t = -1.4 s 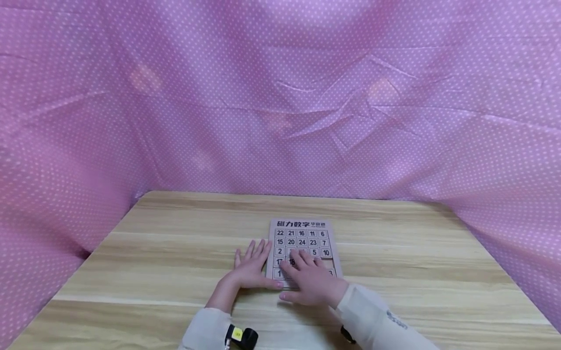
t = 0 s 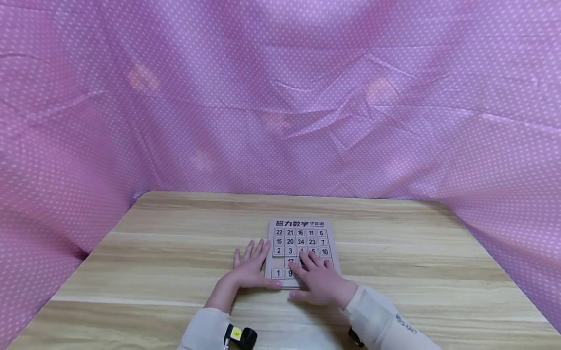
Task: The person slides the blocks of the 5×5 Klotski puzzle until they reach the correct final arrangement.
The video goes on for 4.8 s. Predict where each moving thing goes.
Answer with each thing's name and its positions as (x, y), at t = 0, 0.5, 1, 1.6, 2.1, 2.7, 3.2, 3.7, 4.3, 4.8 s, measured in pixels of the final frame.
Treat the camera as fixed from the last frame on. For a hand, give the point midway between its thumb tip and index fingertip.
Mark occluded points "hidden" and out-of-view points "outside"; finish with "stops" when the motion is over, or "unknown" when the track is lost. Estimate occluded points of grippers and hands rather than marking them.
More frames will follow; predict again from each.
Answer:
number tile 1: (278, 273) hidden hidden hidden (279, 262) stops
number tile 9: (290, 273) (290, 273) (290, 273) (290, 273) (290, 273) (288, 274) (279, 274) stops
number tile 8: (305, 275) (305, 275) (305, 275) (305, 275) (305, 275) (301, 274) (292, 274) stops
number tile 14: (317, 275) (317, 275) (317, 275) (317, 275) (317, 275) (313, 274) (304, 274) stops
number tile 13: hidden (330, 274) (330, 274) hidden hidden (325, 274) (317, 274) stops

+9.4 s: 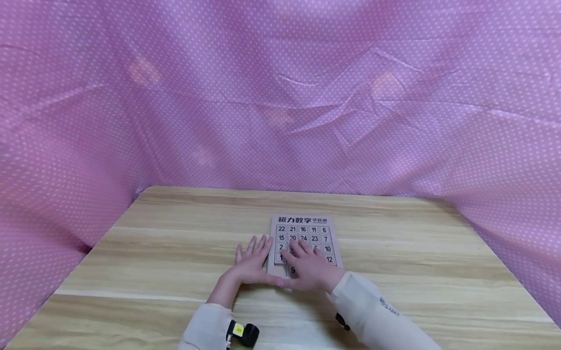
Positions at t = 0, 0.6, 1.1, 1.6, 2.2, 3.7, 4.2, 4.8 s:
number tile 1: (280, 258) (282, 264) (283, 270) stops
number tile 2: (281, 247) (282, 253) (282, 258) stops

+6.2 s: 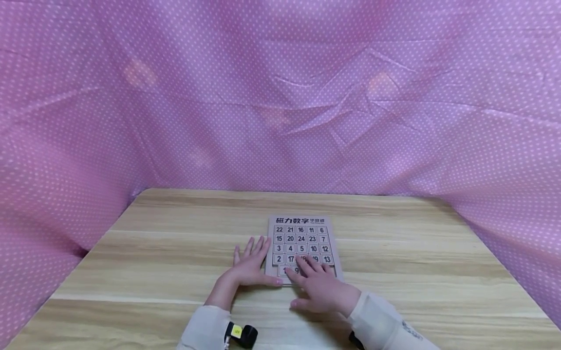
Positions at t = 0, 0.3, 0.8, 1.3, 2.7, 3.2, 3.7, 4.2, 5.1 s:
number tile 12: (325, 249) (325, 249) (325, 249) (325, 249) (325, 249) (325, 248) (325, 248) (315, 249) (314, 248)
number tile 10: (314, 249) (314, 249) (314, 249) (314, 249) (314, 249) (314, 249) (313, 248) (303, 249) (302, 248)
right hand: (283, 285) (291, 285) (286, 282) (272, 266) (283, 278) (317, 266) (319, 265) (309, 264) (323, 281)

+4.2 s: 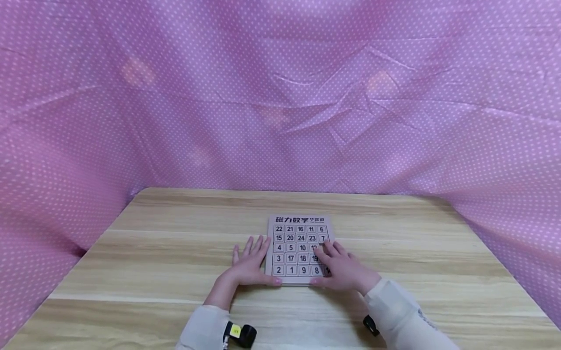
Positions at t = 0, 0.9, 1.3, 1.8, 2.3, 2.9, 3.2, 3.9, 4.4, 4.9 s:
number tile 14: (328, 270) (328, 270) (327, 267) hidden hidden (327, 259) stops
number tile 2: (279, 270) (279, 270) (279, 270) (279, 270) (279, 270) (276, 268) (282, 269) (291, 270) stops
right hand: (308, 264) (322, 281) (322, 279) unknown

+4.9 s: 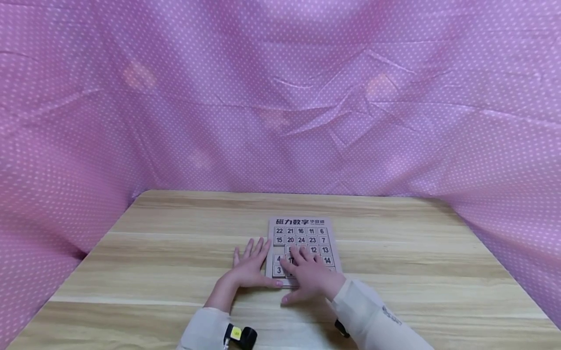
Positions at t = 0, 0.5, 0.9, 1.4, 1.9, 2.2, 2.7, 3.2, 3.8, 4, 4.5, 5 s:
number tile 12: (314, 250) (314, 250) (314, 250) (312, 250) (302, 247) stops
number tile 8: (321, 272) (321, 272) (321, 272) (321, 272) (321, 272) (325, 272) (329, 271) (329, 269) (327, 260) stops
number tile 14: (328, 261) (328, 261) (328, 261) (328, 261) (328, 261) (328, 261) (328, 261) (327, 257) (325, 250) stops
number tile 13: (325, 250) (325, 250) (325, 250) (323, 250) (313, 247) stops
number tile 10: (302, 250) (302, 250) (302, 250) (300, 250) (291, 247) stops
number tile 5: (291, 250) (291, 250) (291, 250) (289, 250) (279, 247) stops
right hand: (277, 279) (281, 279) (310, 267) (316, 266) (307, 264) (307, 265) (321, 282) (322, 285) (320, 275) (317, 274) (282, 285) unknown

